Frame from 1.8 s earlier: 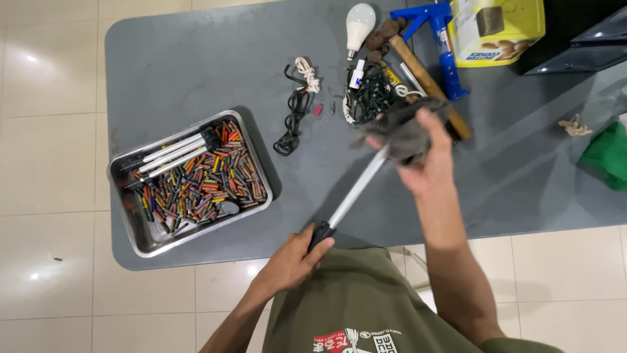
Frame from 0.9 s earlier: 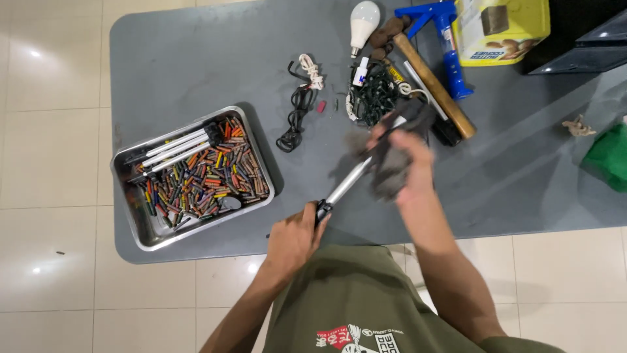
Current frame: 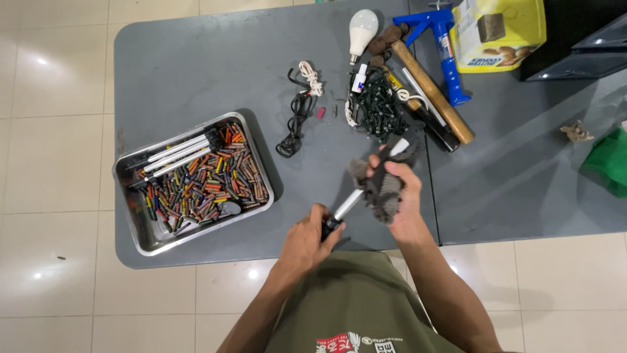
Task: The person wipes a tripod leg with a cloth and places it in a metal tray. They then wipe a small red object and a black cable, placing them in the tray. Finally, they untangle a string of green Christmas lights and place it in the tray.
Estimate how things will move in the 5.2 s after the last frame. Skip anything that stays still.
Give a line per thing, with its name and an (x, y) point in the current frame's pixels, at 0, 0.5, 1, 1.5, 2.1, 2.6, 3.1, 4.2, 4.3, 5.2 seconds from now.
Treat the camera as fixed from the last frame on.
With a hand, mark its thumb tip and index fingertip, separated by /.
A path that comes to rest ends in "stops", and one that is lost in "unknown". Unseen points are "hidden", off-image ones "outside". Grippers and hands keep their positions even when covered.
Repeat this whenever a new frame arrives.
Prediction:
silver tripod leg with black fittings: (353, 199) (359, 190) (347, 152) (257, 206) (263, 219) (291, 207) (242, 184) (322, 198) (326, 201) (303, 194)
dark grey cloth: (382, 186) (371, 200) (389, 157) (398, 215) (326, 211) (336, 208) (422, 178) (359, 221) (360, 219) (377, 211)
left hand: (340, 225)/(322, 214) (349, 229)/(338, 210) (338, 218)/(333, 195) (324, 206)/(309, 189) (310, 205)/(313, 202) (318, 216)/(309, 212) (285, 195)/(280, 196) (336, 225)/(327, 213) (337, 225)/(325, 216) (334, 222)/(321, 220)
right hand: (388, 165)/(381, 151) (384, 171)/(376, 160) (383, 156)/(376, 139) (386, 233)/(380, 202) (320, 220)/(316, 187) (350, 214)/(338, 195) (411, 175)/(412, 153) (346, 202)/(347, 193) (346, 201)/(351, 193) (371, 191)/(370, 177)

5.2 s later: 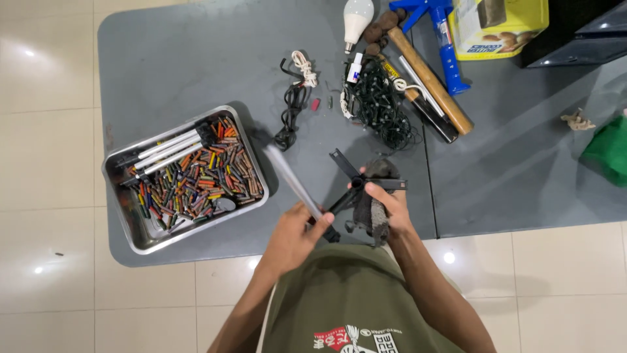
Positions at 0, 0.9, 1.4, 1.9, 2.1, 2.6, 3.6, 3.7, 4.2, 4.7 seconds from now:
silver tripod leg with black fittings: (299, 188) (252, 185) (238, 196) (235, 232) (253, 249) (169, 184) (294, 193) (293, 193) (301, 194) (277, 184)
dark grey cloth: (374, 204) (339, 227) (338, 235) (350, 236) (347, 249) (374, 227) (329, 208) (330, 209) (350, 212) (351, 245)
left hand: (330, 217)/(318, 215) (300, 198)/(307, 200) (251, 186)/(266, 202) (269, 193)/(275, 210) (272, 200)/(280, 209) (188, 179)/(198, 195) (305, 220)/(305, 198) (309, 228)/(302, 193) (313, 223)/(314, 193) (287, 196)/(289, 178)
right hand: (368, 184)/(367, 170) (324, 196)/(318, 204) (323, 222)/(321, 206) (337, 201)/(317, 205) (320, 237)/(306, 222) (352, 218)/(345, 197) (313, 189)/(308, 165) (312, 193)/(305, 164) (339, 199)/(326, 174) (328, 243)/(310, 220)

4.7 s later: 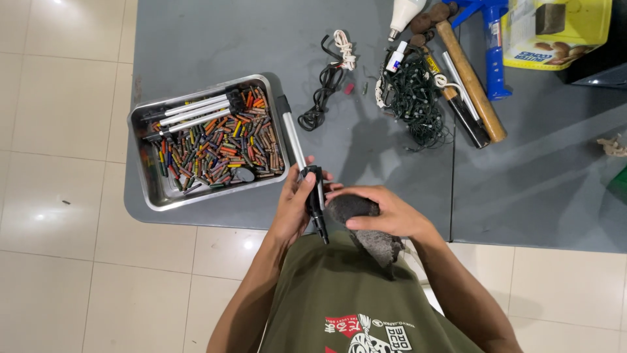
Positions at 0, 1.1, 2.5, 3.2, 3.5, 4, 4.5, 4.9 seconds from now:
silver tripod leg with black fittings: (301, 162) (228, 158) (213, 126) (202, 127) stops
dark grey cloth: (370, 231) (361, 206) (368, 214) (442, 240) (471, 245) (462, 217) (421, 210) (390, 213)
small red object: (349, 88) (349, 88) (349, 88) (349, 88) (357, 90) (372, 95) (373, 151) (333, 166)
left hand: (310, 175)/(313, 158) (215, 188)/(211, 158) (207, 143)/(193, 120) (346, 96)/(347, 87) (345, 85)/(344, 77) (378, 97)/(380, 83) (378, 151)/(378, 137) (333, 167)/(340, 153)
right hand: (347, 226)/(331, 200) (352, 186)/(348, 174) (369, 186)/(369, 180) (457, 216)/(450, 210) (486, 220)/(479, 216) (472, 192)/(464, 189) (423, 183)/(417, 179) (392, 187)/(388, 180)

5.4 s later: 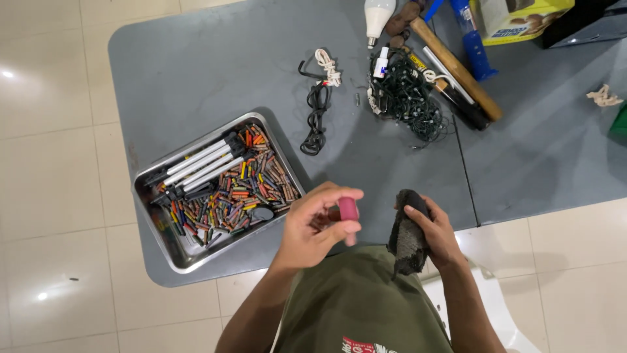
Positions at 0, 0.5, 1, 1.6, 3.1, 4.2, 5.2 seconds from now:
dark grey cloth: (409, 233) (417, 220) (447, 217) (418, 197) (500, 225) (491, 211) (484, 200)
small red object: (348, 209) (349, 204) (387, 197) (385, 192) (249, 210) stops
bundled black cable: (315, 118) (315, 118) (315, 118) (315, 118) (315, 118) (315, 118) (343, 156)
small dark crayon stub: (357, 99) (357, 99) (357, 99) (357, 99) (357, 99) (290, 174) hidden
left hand: (357, 224)/(359, 194) (344, 205)/(363, 212) (378, 184)/(399, 210) (392, 193)/(401, 186) (347, 134)/(347, 119) (291, 177)/(288, 163) (342, 180)/(346, 169)
right hand: (408, 208)/(404, 198) (413, 197)/(405, 189) (447, 190)/(438, 174) (409, 195)/(416, 172) (496, 206)/(500, 188) (483, 192)/(486, 175) (508, 177)/(473, 174)

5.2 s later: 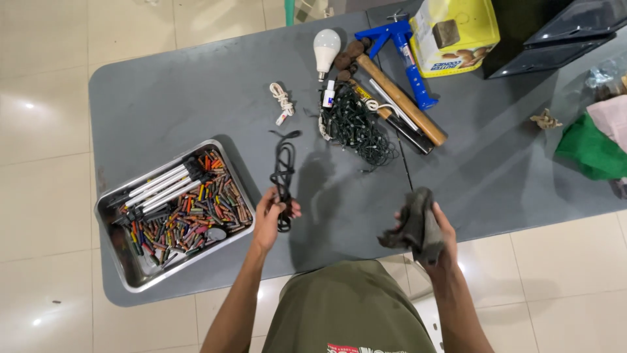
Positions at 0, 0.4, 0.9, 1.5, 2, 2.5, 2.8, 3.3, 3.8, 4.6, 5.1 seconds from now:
dark grey cloth: (415, 227) (363, 225) (361, 213) (413, 195) (393, 201) (341, 220) (353, 234) (339, 241) (363, 239) (338, 260) (323, 243)
bundled black cable: (283, 181) (347, 221) (342, 222) (360, 248) (307, 207) (338, 193) (333, 196) (310, 201) (253, 201) (304, 207) (300, 201)
left hand: (282, 204)/(288, 194) (349, 253)/(339, 226) (334, 241)/(330, 225) (342, 271)/(351, 281) (297, 232)/(320, 225) (342, 253)/(327, 242) (316, 212)/(302, 195) (309, 185)/(314, 189) (222, 168)/(232, 173) (323, 218)/(312, 193) (307, 187)/(311, 202)
right hand: (435, 205)/(407, 201) (361, 215)/(352, 197) (347, 197)/(351, 196) (417, 184)/(409, 175) (406, 180)/(382, 176) (326, 213)/(329, 204) (333, 214)/(330, 212) (317, 226)/(317, 226) (339, 226)/(340, 212) (325, 256)/(326, 242) (313, 244)/(319, 223)

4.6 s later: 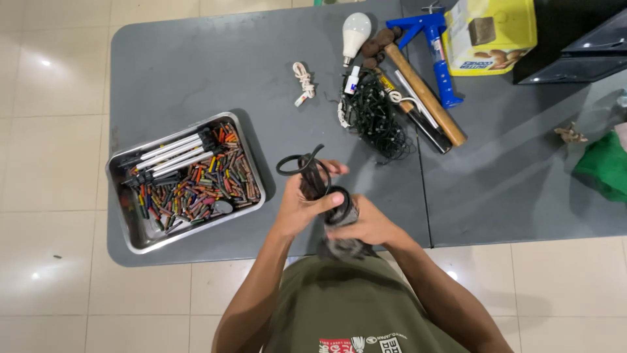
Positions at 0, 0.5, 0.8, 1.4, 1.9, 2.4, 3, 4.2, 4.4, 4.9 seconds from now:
dark grey cloth: (345, 240) (331, 223) (329, 216) (339, 232) (351, 197) (364, 194) (380, 219) (311, 203) (351, 187) (357, 225)
bundled black cable: (316, 183) (313, 178) (304, 182) (308, 185) (347, 188) (356, 184) (353, 216) (282, 204) (246, 200) (191, 184)
left hand: (338, 192)/(329, 167) (324, 162)/(325, 177) (311, 167)/(311, 170) (320, 177)/(322, 191) (344, 231)/(346, 222) (345, 226)/(336, 210) (351, 239)/(351, 242) (273, 227)/(271, 216) (237, 221)/(233, 206) (182, 196)/(177, 175)
right hand: (332, 235)/(334, 222) (321, 222)/(329, 202) (322, 213)/(330, 189) (328, 221)/(340, 194) (336, 200)/(345, 180) (358, 183)/(361, 185) (370, 217)/(363, 188) (308, 188)/(316, 186) (351, 171)/(354, 173) (353, 208)/(360, 211)

